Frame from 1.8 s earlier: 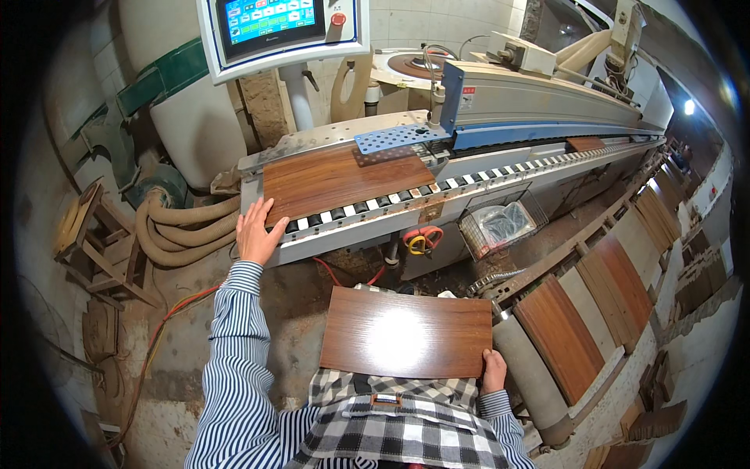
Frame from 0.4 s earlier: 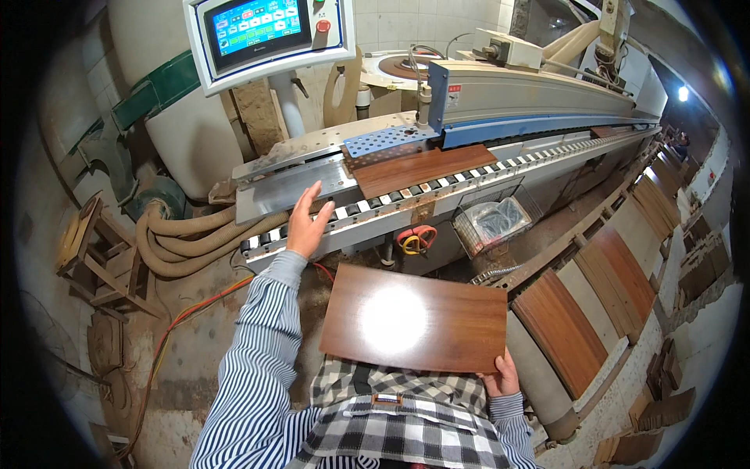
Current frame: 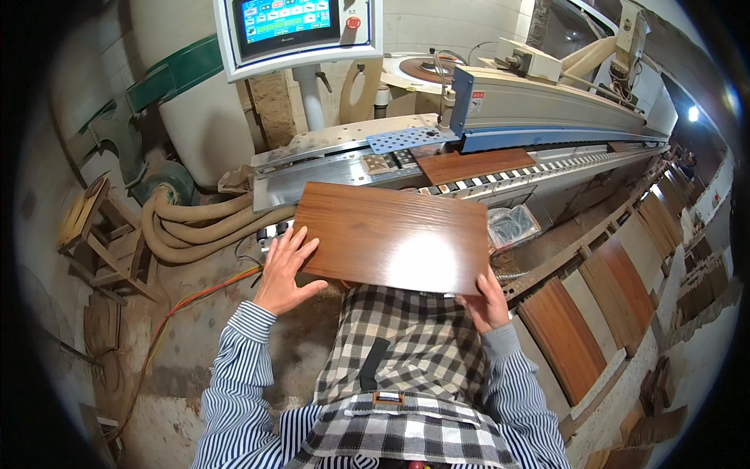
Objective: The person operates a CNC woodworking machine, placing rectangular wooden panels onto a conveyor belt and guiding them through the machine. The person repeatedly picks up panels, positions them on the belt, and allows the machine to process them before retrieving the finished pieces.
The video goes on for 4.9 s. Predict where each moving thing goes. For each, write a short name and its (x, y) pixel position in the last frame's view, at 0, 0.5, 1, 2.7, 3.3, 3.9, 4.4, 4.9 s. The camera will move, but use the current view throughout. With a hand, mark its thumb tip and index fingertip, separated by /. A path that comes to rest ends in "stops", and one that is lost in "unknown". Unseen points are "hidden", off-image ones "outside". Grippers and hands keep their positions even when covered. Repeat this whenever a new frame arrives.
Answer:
brown wooden panel: (393, 238) (350, 185) (405, 190) (378, 181) (366, 179) (354, 176) (409, 168) (463, 165)
brown wooden panel: (564, 335) (564, 335) (559, 337) (510, 334) (414, 334) (422, 334) (420, 332) (428, 312)
left hand: (322, 281)/(313, 239) (302, 224)/(287, 204) (294, 205)/(282, 189) (306, 212)/(288, 194) unknown
right hand: (481, 276)/(476, 256) (505, 300)/(499, 291) (577, 399)/(582, 402) (561, 401)/(563, 387) (496, 353)/(499, 340) (511, 344)/(508, 349) (505, 349)/(498, 344) (521, 343)/(512, 330)

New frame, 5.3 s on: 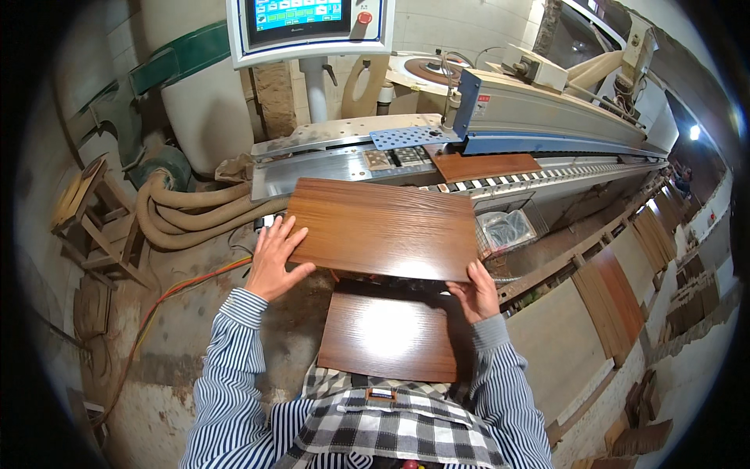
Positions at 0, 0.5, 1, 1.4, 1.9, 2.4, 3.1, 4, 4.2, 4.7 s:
brown wooden panel: (382, 229) (356, 177) (361, 172) (359, 171) (361, 171) (367, 173) (392, 170) (458, 169) stops
brown wooden panel: (394, 335) (394, 335) (406, 333) (411, 332) (409, 331) (411, 331) (412, 332) (421, 287) (399, 247) (365, 202)
left hand: (311, 266)/(301, 228) (303, 211)/(285, 192) (304, 207)/(283, 187) (302, 207)/(282, 186) (294, 210)/(280, 190) (289, 209)/(279, 191) (318, 202)/(306, 181) (338, 224)/(333, 194) (322, 274)/(316, 231) (295, 230)/(276, 205)
right hand: (473, 267)/(465, 253) (496, 337)/(500, 329) (481, 366)/(485, 362) (493, 351)/(494, 360) (488, 354)/(482, 353) (486, 357)/(481, 352) (483, 359)/(480, 351) (506, 344)/(499, 326) (486, 298)/(481, 280) (475, 299)/(469, 284)

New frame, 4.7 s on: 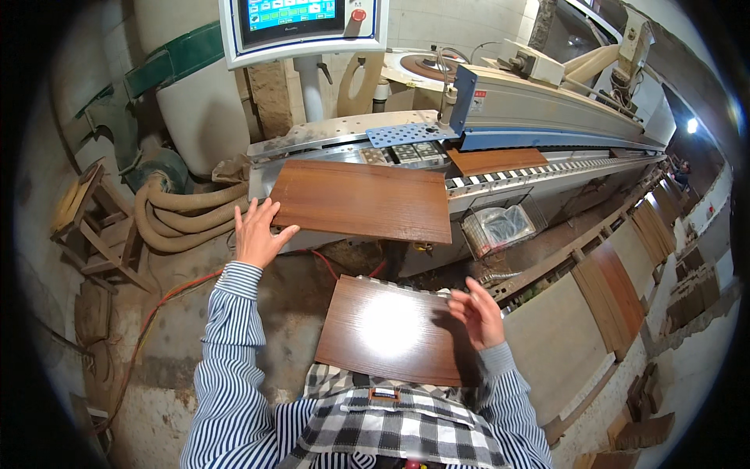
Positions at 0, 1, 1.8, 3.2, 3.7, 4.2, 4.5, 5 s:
brown wooden panel: (363, 200) (359, 173) (367, 174) (405, 163) (591, 151) stops
brown wooden panel: (398, 331) (410, 328) (410, 329) (412, 330) (416, 317) (362, 229) (347, 193) (354, 171)
left hand: (294, 229)/(275, 205) (297, 207)/(276, 186) (293, 209)/(276, 188) (342, 197)/(324, 179) (339, 205)/(331, 182) (298, 270)/(289, 232) (298, 230)/(284, 202) (304, 204)/(285, 182)
right hand: (475, 296)/(469, 281) (495, 350)/(494, 358) (488, 352)/(480, 350) (486, 356)/(479, 349) (497, 358)/(492, 339) (459, 252)/(449, 238) (468, 265)/(462, 252) (477, 355)/(483, 353)

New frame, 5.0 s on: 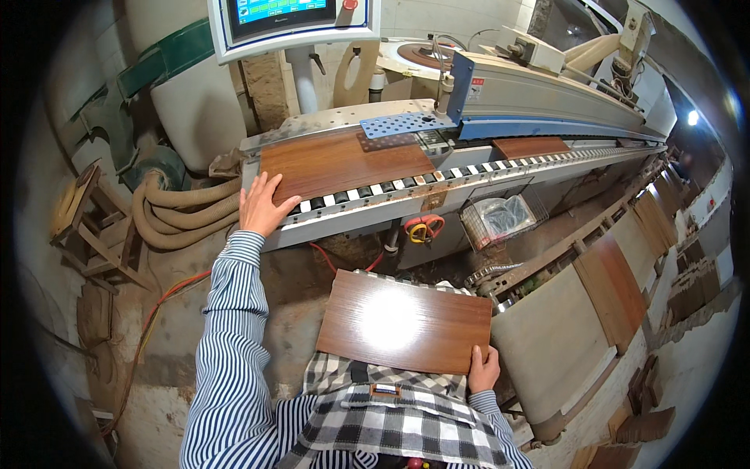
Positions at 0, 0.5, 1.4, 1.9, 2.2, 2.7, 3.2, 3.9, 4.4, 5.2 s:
brown wooden panel: (345, 164) (344, 166) (343, 167) (343, 166) (344, 167) (379, 163) (501, 147) stops
brown wooden panel: (404, 324) (404, 322) (404, 322) (403, 322) (403, 323) (405, 322) (415, 298) (339, 186) (323, 171) (307, 163)
left hand: (296, 200)/(276, 177) (288, 203)/(268, 182) (281, 204)/(266, 183) (282, 204)/(265, 182) (284, 203)/(267, 177) (333, 191)/(312, 162) (337, 206)/(324, 175) (279, 227)/(266, 202) (262, 202)/(253, 178) (241, 198)/(236, 175)
right hand: (477, 349)/(483, 348) (490, 342)/(481, 340) (486, 344)/(479, 344) (486, 345)/(478, 345) (485, 345)/(477, 345) (485, 349)/(478, 339) (499, 344)/(495, 325) (469, 240)/(453, 232) (471, 347)/(465, 348) (452, 318)/(444, 320)

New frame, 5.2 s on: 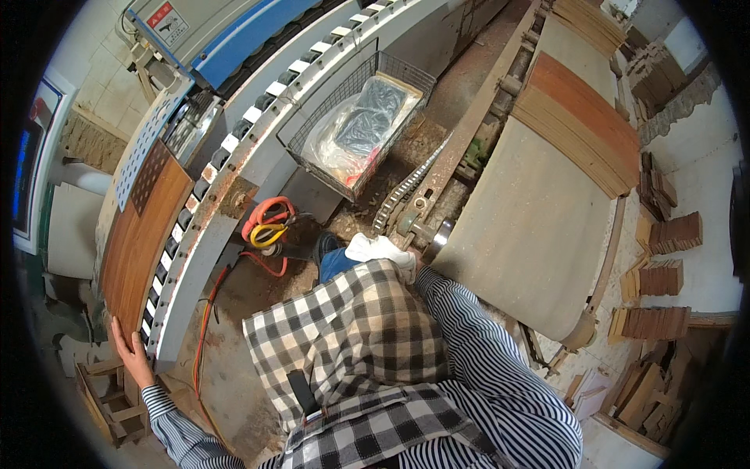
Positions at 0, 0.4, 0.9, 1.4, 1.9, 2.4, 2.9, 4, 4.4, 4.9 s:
brown wooden panel: (144, 240) (143, 240) (144, 239) (144, 238) (143, 240) (122, 275) (109, 274) outside stops
brown wooden panel: (588, 111) (588, 111) (588, 111) (588, 111) (588, 111) (588, 111) (588, 111) (544, 240) (524, 272) (360, 323)
left hand: (131, 332)/(114, 317) (133, 329)/(116, 313) (133, 327)/(115, 313) (131, 328)/(114, 314) (131, 326)/(114, 313) (143, 327)/(125, 314) (160, 263)/(128, 252) (487, 245)/(461, 236) (456, 281)/(450, 273) (265, 370)/(270, 347)
right hand: (404, 244)/(399, 247) (411, 238)/(406, 240) (410, 236)/(410, 236) (401, 243)/(413, 233) (403, 239)/(410, 235) (433, 275)/(431, 271) (490, 299)/(482, 291) (617, 274)/(609, 262) (609, 292)/(598, 281) (479, 300)/(480, 273)

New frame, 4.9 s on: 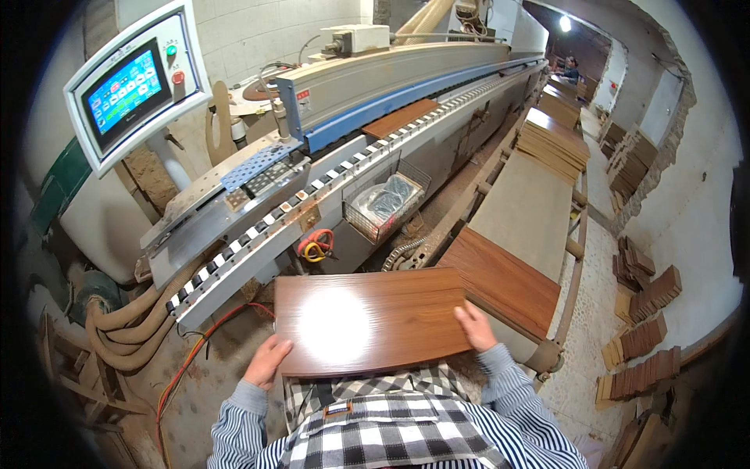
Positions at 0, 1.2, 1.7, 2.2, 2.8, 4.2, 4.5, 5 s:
brown wooden panel: (373, 320) (290, 287) (216, 227) (220, 225) (229, 215) (291, 155) stops
brown wooden panel: hidden (257, 350) (257, 350) (318, 335) (312, 333) (208, 259) (220, 231) (220, 223)
brown wooden panel: hidden hidden hidden hidden hidden (270, 347) (270, 347) (306, 338)
left hand: (291, 344)/(295, 334) (233, 348)/(206, 328) (195, 283)/(184, 270) (194, 279)/(174, 271) (201, 271)/(188, 260) (198, 311)/(181, 295) (195, 284)/(179, 275) (199, 272)/(175, 262)
right hand: (457, 311)/(457, 300) (383, 261)/(370, 254) (357, 246)/(350, 237) (423, 308)/(432, 313) (426, 308)/(418, 308) (340, 240)/(327, 238) (406, 288)/(405, 274) (423, 312)/(431, 316)

